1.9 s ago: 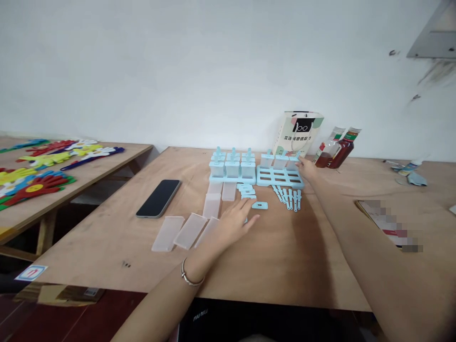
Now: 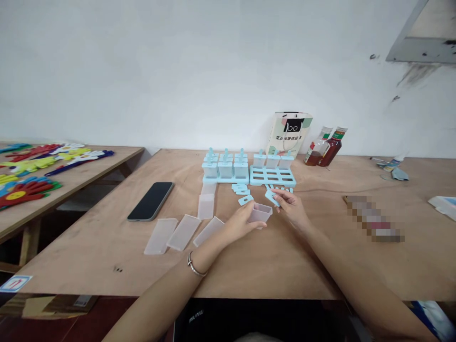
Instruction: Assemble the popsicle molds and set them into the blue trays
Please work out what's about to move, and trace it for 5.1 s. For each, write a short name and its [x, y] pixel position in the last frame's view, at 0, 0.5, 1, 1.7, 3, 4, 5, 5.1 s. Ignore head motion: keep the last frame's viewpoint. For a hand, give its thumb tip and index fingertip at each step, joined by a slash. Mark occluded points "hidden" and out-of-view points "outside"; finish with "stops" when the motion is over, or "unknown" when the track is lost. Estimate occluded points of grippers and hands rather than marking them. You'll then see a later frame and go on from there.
translucent popsicle mold cup: [260, 214] [259, 217] [259, 217] [262, 218] [260, 219] [259, 167] stops
blue slotted mold lid: [273, 198] [258, 210] [259, 210] [264, 210] [262, 210] [260, 158] stops
blue popsicle stick handle: [291, 197] [291, 197] [291, 197] [291, 198] [264, 204] [261, 152] stops
left hand: [265, 224]/[259, 214] [264, 223]/[264, 208] [263, 223]/[255, 197] [263, 222]/[265, 202] [262, 224]/[257, 198] [256, 222]/[258, 217] [217, 230]/[220, 219] [221, 224]/[221, 218]
right hand: [273, 195]/[269, 192] [260, 204]/[256, 206] [264, 204]/[264, 210] [290, 190]/[295, 193] [261, 210]/[261, 206] [263, 164]/[262, 155] [264, 171]/[265, 160] [252, 187]/[249, 182]

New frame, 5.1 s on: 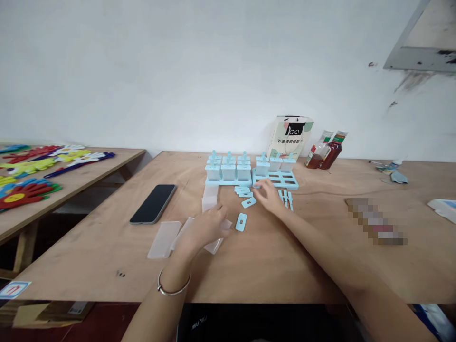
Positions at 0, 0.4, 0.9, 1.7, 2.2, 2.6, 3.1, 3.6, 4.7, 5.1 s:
translucent popsicle mold cup: [217, 237] [239, 219] [259, 218] [260, 220] [259, 221] [262, 220] [262, 221] [261, 222] [271, 196] [277, 169]
blue slotted mold lid: [241, 222] [257, 223] [276, 209] [265, 215] [261, 215] [265, 214] [264, 215] [262, 216] [276, 187] [278, 161]
blue popsicle stick handle: [291, 200] [291, 200] [291, 200] [291, 200] [291, 200] [292, 202] [298, 203] [268, 206] [280, 178] [280, 155]
left hand: [225, 227]/[225, 221] [247, 212]/[237, 215] [260, 225]/[256, 199] [264, 227]/[262, 219] [264, 228]/[263, 221] [263, 228]/[263, 220] [263, 229]/[263, 219] [264, 229]/[263, 220] [263, 229]/[261, 213] [255, 220]/[256, 213]
right hand: [256, 190]/[252, 185] [261, 224]/[252, 221] [276, 211]/[282, 208] [266, 217]/[260, 214] [269, 221]/[259, 215] [291, 193]/[287, 191] [292, 201]/[297, 202] [265, 209]/[265, 210] [275, 193]/[274, 191] [278, 167]/[280, 166]

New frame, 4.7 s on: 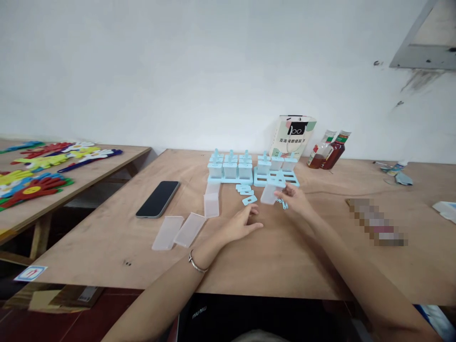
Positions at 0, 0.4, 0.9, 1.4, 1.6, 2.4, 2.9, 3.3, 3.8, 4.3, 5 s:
translucent popsicle mold cup: [270, 194] [278, 168] stops
translucent popsicle mold cup: [212, 189] [212, 189] [212, 189] [233, 184] [243, 184] [259, 199] [264, 202] [264, 203] [278, 191] [265, 210] [264, 212]
translucent popsicle mold cup: [212, 205] [212, 205] [213, 206] [225, 205] [235, 202] [252, 216] [260, 223] [260, 224] [256, 217] [240, 203] [245, 201]
blue slotted mold lid: [275, 184] [279, 159] stops
blue slotted mold lid: [249, 199] [249, 199] [249, 199] [249, 199] [251, 202] [274, 202] [275, 187] [269, 191] [290, 178] [268, 201] [266, 204]
blue popsicle stick handle: [280, 176] [282, 154] stops
left hand: [262, 225]/[261, 210] [254, 217]/[256, 210] [220, 196]/[204, 185] [232, 197]/[215, 176] [241, 201]/[235, 188] [261, 215]/[253, 204] [261, 214]/[258, 212] [262, 214]/[259, 212] [259, 212]/[257, 203] [243, 200]/[242, 193] [251, 209]/[260, 200]
right hand: [274, 191]/[274, 189] [280, 165]/[281, 165] [278, 169]/[281, 171] [255, 203]/[251, 192] [253, 215]/[247, 206] [274, 202]/[272, 203] [277, 193]/[280, 193] [275, 195]/[278, 195] [288, 187]/[291, 184] [267, 209]/[267, 202] [290, 185]/[293, 190]

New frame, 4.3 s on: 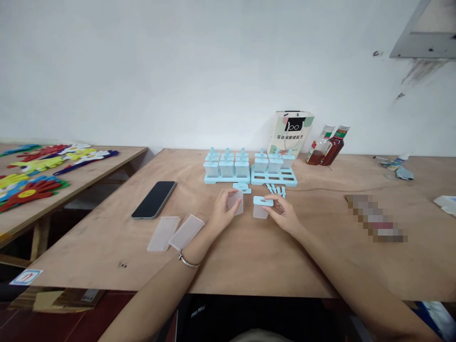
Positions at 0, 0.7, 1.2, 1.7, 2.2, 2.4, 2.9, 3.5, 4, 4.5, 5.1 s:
translucent popsicle mold cup: [261, 209] [259, 211] [259, 212] [258, 212] [271, 196] [288, 171] [288, 166] stops
translucent popsicle mold cup: [236, 202] [241, 201] [241, 200] [241, 201] [244, 207] [246, 208] [249, 209] [250, 209] [251, 210] [254, 211] [252, 214]
blue slotted mold lid: [264, 200] [260, 204] [260, 204] [260, 205] [276, 186] [294, 164] [290, 158] stops
blue slotted mold lid: [244, 191] [244, 191] [244, 191] [244, 191] [244, 191] [244, 191] [244, 191] [244, 191] [243, 190] [264, 194] [250, 204]
blue popsicle stick handle: [284, 192] [284, 192] [276, 194] [262, 198] [279, 179] [297, 158] [292, 152] stops
left hand: [240, 199]/[239, 192] [247, 208]/[257, 199] [249, 209]/[258, 199] [249, 209]/[259, 199] [248, 208]/[251, 189] [250, 210]/[245, 185] [252, 215]/[247, 189] [254, 215]/[248, 190] [254, 216]/[251, 191] [255, 217]/[255, 200] [255, 217]/[251, 191]
right hand: [264, 207]/[263, 200] [288, 183]/[291, 188] unknown

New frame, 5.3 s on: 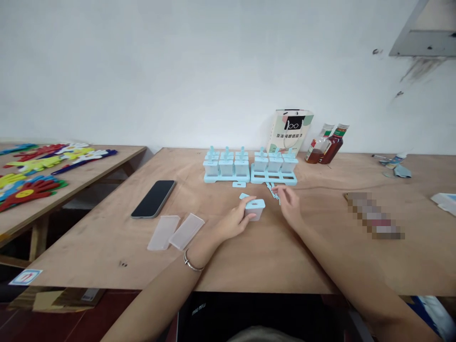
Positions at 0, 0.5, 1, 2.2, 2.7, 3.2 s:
translucent popsicle mold cup: [254, 212] [253, 212] [254, 211] [260, 171] stops
translucent popsicle mold cup: [187, 231] [187, 231] [187, 231] [187, 231] [192, 226] [230, 206]
blue slotted mold lid: [255, 203] [254, 204] [255, 203] [261, 164] stops
blue popsicle stick handle: [279, 194] [280, 194] [273, 195] [263, 157] stops
left hand: [254, 214]/[256, 196] [253, 214]/[255, 196] [253, 214]/[255, 196] [252, 216]/[255, 200] [199, 221]/[193, 216] [238, 205]/[232, 198]
right hand: [276, 191]/[271, 189] [278, 187]/[279, 190] [272, 197]/[266, 199] [262, 169]/[263, 161] [262, 172]/[263, 162] [249, 204]/[251, 200]

